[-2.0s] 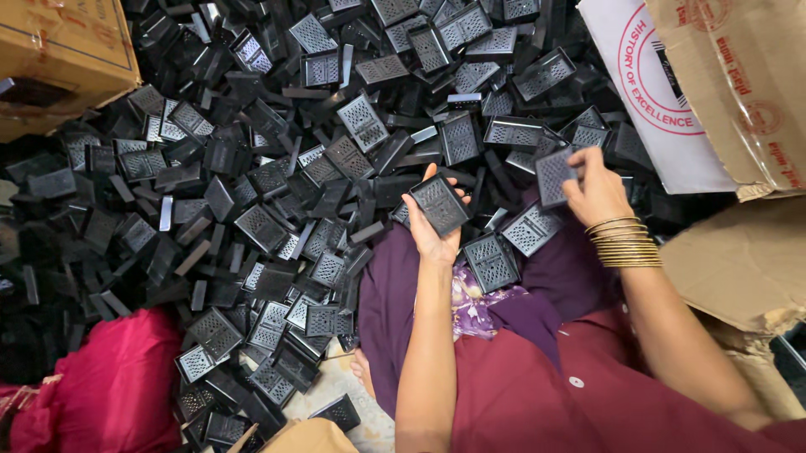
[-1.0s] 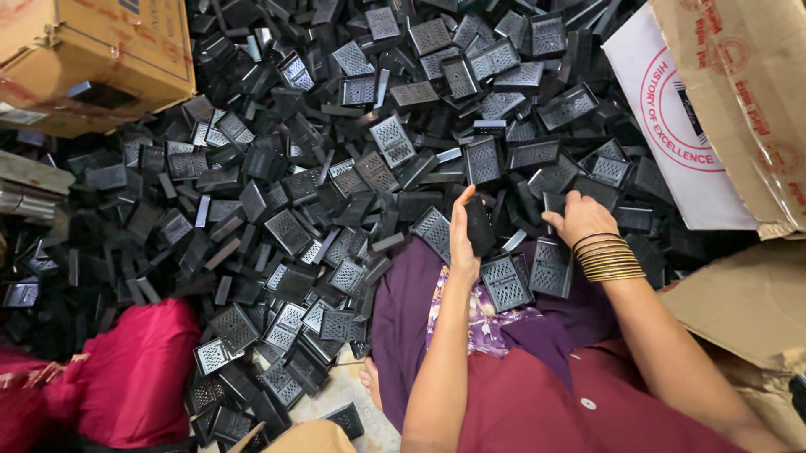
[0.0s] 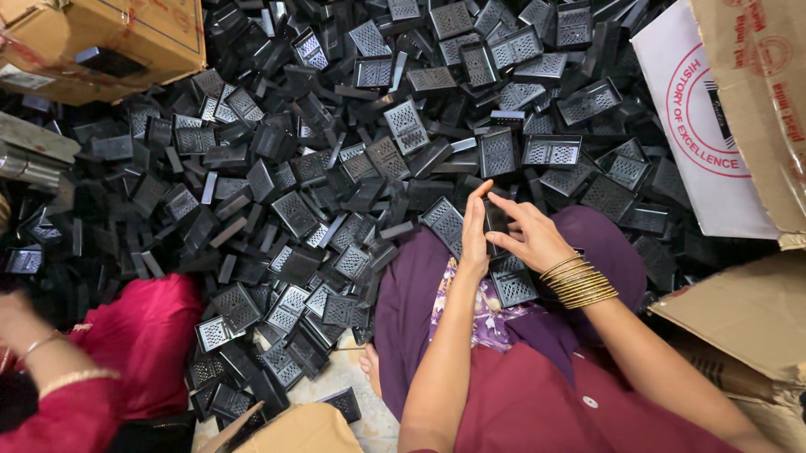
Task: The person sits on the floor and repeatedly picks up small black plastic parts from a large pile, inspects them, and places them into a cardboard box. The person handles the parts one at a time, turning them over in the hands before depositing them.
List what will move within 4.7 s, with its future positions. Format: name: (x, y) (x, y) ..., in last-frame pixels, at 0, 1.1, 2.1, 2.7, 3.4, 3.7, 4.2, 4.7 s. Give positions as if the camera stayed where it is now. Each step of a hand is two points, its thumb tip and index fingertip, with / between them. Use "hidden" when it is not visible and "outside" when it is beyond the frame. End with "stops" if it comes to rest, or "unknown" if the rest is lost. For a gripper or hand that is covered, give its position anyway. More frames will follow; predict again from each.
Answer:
black perforated plastic tray: (491, 229) (492, 224) (712, 116) hidden hidden hidden hidden hidden
black plastic lid: (497, 226) (497, 222) (716, 111) hidden hidden hidden hidden hidden
black plastic lid: hidden hidden hidden hidden (564, 56) (528, 105) (554, 147) (640, 211)
left hand: (474, 198)/(491, 182) (462, 204)/(480, 186) (437, 212)/(453, 203) (427, 189)/(445, 185) (433, 181)/(450, 180) (435, 188)/(452, 188) (444, 202)/(457, 204) (458, 227)/(467, 228)
right hand: (491, 238)/(495, 195) (497, 248)/(504, 195) (687, 159)/(675, 149) (463, 144)/(471, 111) (515, 120)/(558, 65) (513, 112)/(521, 100) (555, 156)/(567, 156) (665, 229)/(675, 222)

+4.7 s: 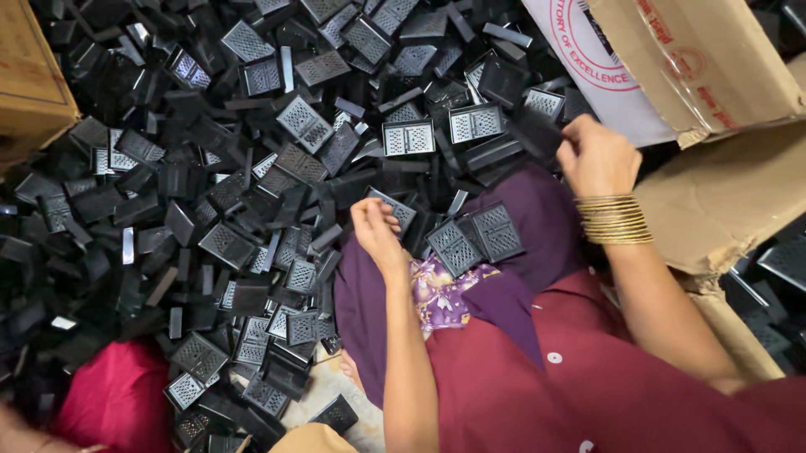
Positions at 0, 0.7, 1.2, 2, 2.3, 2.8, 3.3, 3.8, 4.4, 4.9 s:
black plastic lid: (535, 135) (523, 167) (518, 194) (466, 171) (454, 206) (455, 201) (447, 203) (449, 203) (451, 203) (443, 209)
black perforated plastic tray: (408, 138) (414, 134) (408, 116) (450, 181) (436, 209) (445, 206) (441, 208) (441, 209) (445, 210) (439, 215)
left hand: (372, 201)/(381, 200) (423, 161)/(418, 138) (425, 160)/(418, 133) (443, 194)/(435, 153) (423, 199)/(449, 175) (421, 198)/(430, 169) (416, 197)/(424, 169) (417, 198)/(428, 170) (423, 195)/(436, 167) (398, 196)/(423, 194)
right hand: (562, 145)/(568, 135) (544, 189)/(542, 175) (511, 221)/(530, 191) (495, 192)/(496, 147) (465, 235)/(458, 186) (461, 231)/(457, 179) (456, 232)/(449, 179) (456, 236)/(451, 182) (454, 228)/(443, 170) (459, 232)/(444, 178)

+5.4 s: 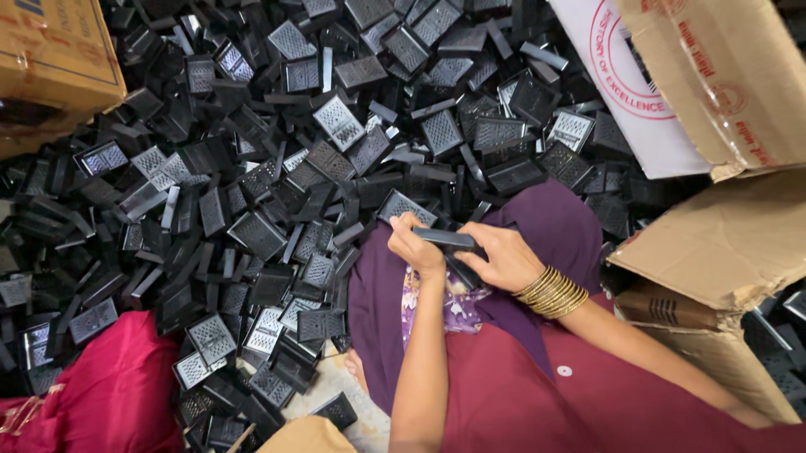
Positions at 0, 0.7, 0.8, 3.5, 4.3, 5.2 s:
black perforated plastic tray: hidden hidden hidden hidden (483, 138) (434, 253)
black plastic lid: hidden hidden hidden hidden (536, 145) (523, 212)
left hand: (394, 218)/(419, 236) (403, 193)/(421, 192) (406, 191)/(422, 192) outside (489, 160)/(481, 151) (430, 257)/(417, 230)
right hand: (459, 256)/(461, 237) (525, 109)/(518, 94) (500, 145)/(501, 135) (504, 72)/(503, 70) (531, 147)/(541, 130) (523, 204)/(516, 186)

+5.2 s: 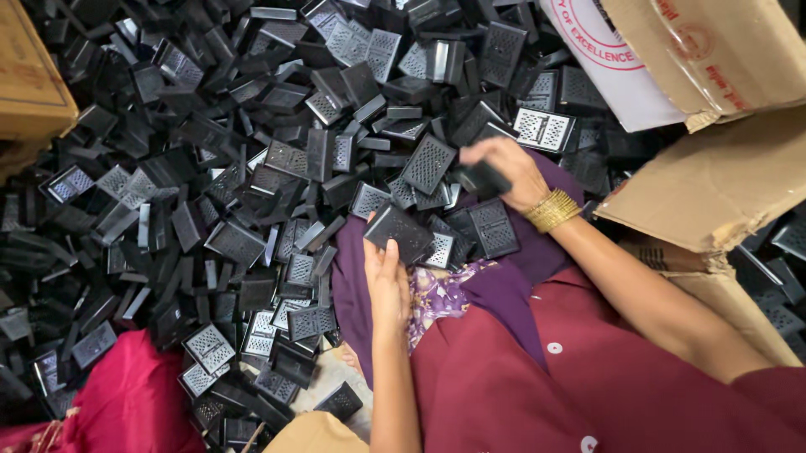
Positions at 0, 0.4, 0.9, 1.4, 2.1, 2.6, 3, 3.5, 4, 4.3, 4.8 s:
black perforated plastic tray: (398, 234) (394, 267) (405, 239) (414, 234) (448, 229) (445, 233) (453, 243) (434, 253) hidden hidden hidden
black plastic lid: (484, 179) (423, 168) (510, 215) (520, 240) (456, 221) (451, 230) (455, 241) (434, 249) hidden hidden hidden
left hand: (393, 239)/(378, 213) (369, 256)/(398, 229) (365, 228)/(395, 200) (375, 225)/(397, 196) (422, 220)/(436, 191) (419, 223)/(430, 193) (400, 230)/(423, 229) (373, 244)/(411, 253) (369, 248)/(396, 227) (373, 236)/(399, 226) (416, 148)/(409, 132)
right hand: (483, 170)/(472, 153) (436, 191)/(433, 181) (510, 159)/(505, 154) (525, 269)/(530, 222) (455, 244)/(445, 187) (450, 258)/(438, 203) (465, 256)/(447, 206) (457, 262)/(450, 244) (573, 102)/(578, 58) (491, 177)/(489, 169) (498, 159)/(496, 156)

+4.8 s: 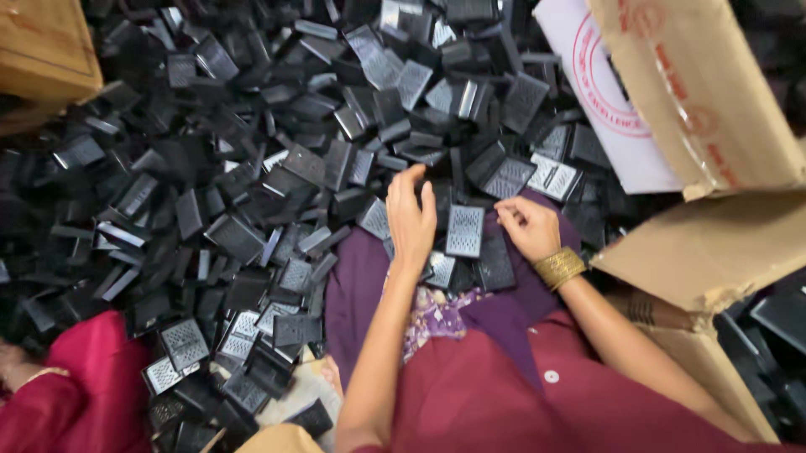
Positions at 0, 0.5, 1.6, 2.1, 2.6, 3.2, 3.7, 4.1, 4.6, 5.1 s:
black plastic lid: hidden hidden hidden hidden hidden (455, 201) (512, 216) (513, 219) (511, 222) (509, 207)
left hand: (425, 187)/(420, 170) (428, 132)/(428, 106) outside outside (448, 28)/(434, 19) (427, 212)/(427, 199) (388, 222)/(374, 205) (432, 181)/(419, 150) (440, 210)/(424, 182) (441, 228)/(412, 195)
right hand: (501, 210)/(499, 206) (505, 210)/(503, 205) (481, 137)/(483, 134) (482, 137)/(482, 136) (482, 163)/(483, 161) (462, 239)/(467, 217) (516, 243)/(523, 216) (520, 248)/(525, 219) (515, 253)/(520, 222) (513, 235)/(522, 207)

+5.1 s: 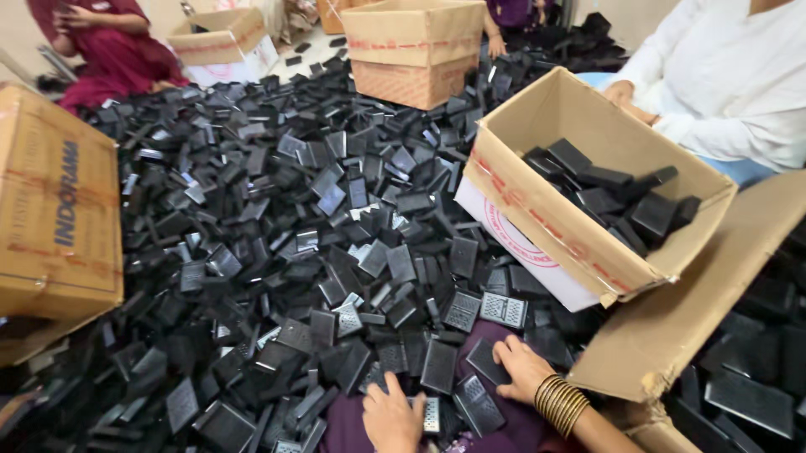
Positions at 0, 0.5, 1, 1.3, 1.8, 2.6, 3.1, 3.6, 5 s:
black plastic lid: (489, 361) (493, 344) (415, 373) (408, 393) (417, 393) (427, 417) (526, 228) hidden hidden
black perforated plastic tray: hidden (399, 377) (398, 396) (402, 398) (411, 397) (425, 421) (527, 230) hidden hidden
black plastic case part: hidden hidden hidden hidden hidden hidden hidden (405, 269) (423, 362)
left hand: (425, 398)/(389, 366) (381, 393)/(373, 359) (375, 394)/(381, 361) (382, 393)/(384, 362) (389, 398)/(394, 365) (352, 416)/(381, 413) (346, 395)/(364, 387) (352, 379)/(367, 381) (403, 356)/(402, 334)
right hand: (501, 392)/(500, 359) (495, 372)/(499, 333) (426, 410)/(419, 343) (413, 423)/(401, 356) (420, 431)/(407, 357) (445, 424)/(444, 402) (425, 255)/(428, 239) (408, 280)/(407, 258) (459, 358)/(455, 322)

